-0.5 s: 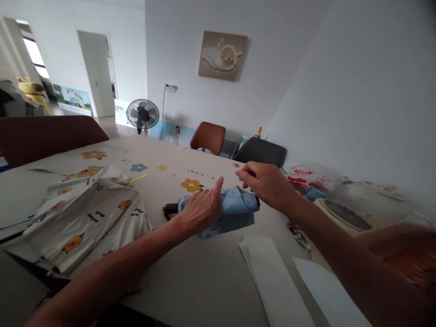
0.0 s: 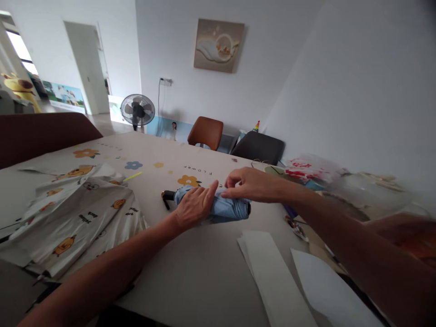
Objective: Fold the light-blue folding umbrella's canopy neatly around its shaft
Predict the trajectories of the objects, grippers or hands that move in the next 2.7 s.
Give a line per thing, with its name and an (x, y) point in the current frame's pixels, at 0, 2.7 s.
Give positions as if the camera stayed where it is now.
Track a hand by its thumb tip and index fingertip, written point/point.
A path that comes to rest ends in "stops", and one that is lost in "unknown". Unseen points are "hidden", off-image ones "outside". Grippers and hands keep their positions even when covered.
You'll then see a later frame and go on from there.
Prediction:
light-blue folding umbrella: (213, 205) (203, 199)
right hand: (222, 193)/(230, 194) (216, 171)/(201, 164)

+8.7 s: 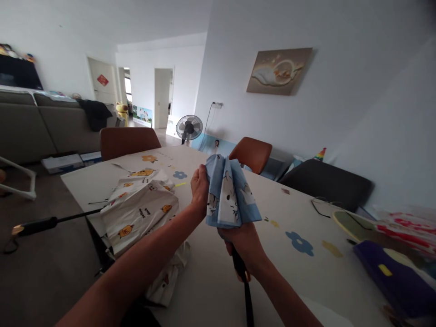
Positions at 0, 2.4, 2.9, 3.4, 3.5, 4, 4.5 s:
light-blue folding umbrella: (228, 200) (240, 205) (262, 206) (263, 204) (264, 205) (251, 200) (249, 200)
right hand: (216, 224)/(218, 217) (226, 227)/(231, 220) unknown

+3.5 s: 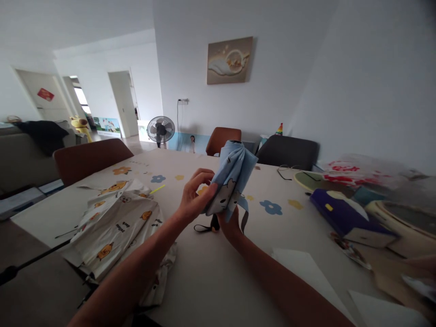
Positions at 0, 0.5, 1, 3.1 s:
light-blue folding umbrella: (229, 184) (220, 184) (219, 184) (203, 195)
left hand: (216, 183)/(218, 183) (204, 178)/(206, 183) (201, 177)/(202, 188) (178, 159)/(204, 167)
right hand: (213, 205)/(216, 202) (211, 205)/(214, 203) (209, 205)/(213, 205) (198, 215)/(199, 226)

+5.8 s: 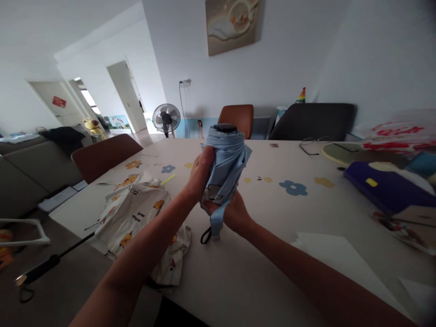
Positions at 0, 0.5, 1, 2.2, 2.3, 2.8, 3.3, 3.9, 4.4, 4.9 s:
light-blue folding umbrella: (223, 173) (223, 174) (219, 173) (219, 162) (218, 166) (216, 171) (212, 188) (207, 197) (205, 191) (206, 187)
right hand: (206, 202)/(210, 185) (204, 203)/(211, 187) (210, 196)/(214, 194) (232, 181)/(236, 178) (232, 183)/(235, 179) (220, 186)/(230, 182) (205, 199)/(211, 201) (206, 200)/(200, 214) (201, 200)/(202, 202) (208, 207)/(210, 197)

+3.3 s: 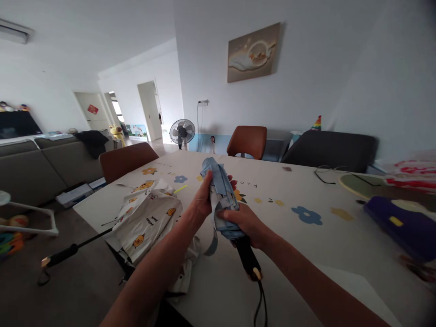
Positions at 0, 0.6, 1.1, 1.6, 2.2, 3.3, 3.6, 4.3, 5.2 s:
light-blue folding umbrella: (225, 203) (220, 211) (219, 205) (219, 202) (216, 212) (221, 220) (224, 225) (219, 217) (228, 225)
left hand: (210, 169)/(228, 175) (211, 170)/(221, 175) (215, 169)/(219, 178) (214, 169)/(216, 176) (205, 169)/(215, 169) (224, 177)/(222, 183) (220, 182)/(228, 173) (222, 179)/(220, 177) (216, 176)/(223, 181)
right hand: (218, 213)/(223, 215) (219, 213)/(212, 226) (215, 213)/(215, 215) (219, 221)/(221, 212) (215, 227)/(209, 225) (213, 225)/(212, 221) (223, 228)/(213, 227) (209, 223)/(212, 222) (219, 207)/(212, 224)

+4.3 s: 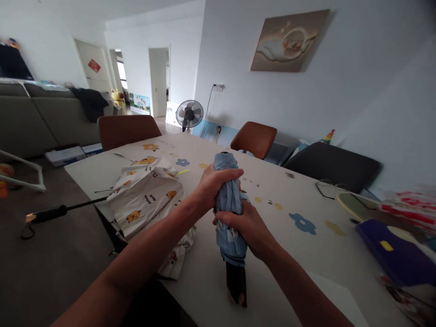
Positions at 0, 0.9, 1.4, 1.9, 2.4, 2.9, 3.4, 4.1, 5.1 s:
light-blue folding umbrella: (230, 211) (237, 220) (229, 220) (228, 220) (228, 212) (225, 209) (220, 199) (228, 202) (226, 200)
left hand: (243, 171)/(239, 169) (233, 167)/(238, 173) (232, 168)/(234, 175) (230, 167)/(234, 169) (218, 158)/(221, 158) (225, 160)/(223, 166) (219, 160)/(213, 165) (221, 158)/(222, 163) (223, 160)/(228, 167)
right hand: (217, 214)/(219, 214) (232, 201)/(220, 215) (241, 190)/(214, 200) unknown

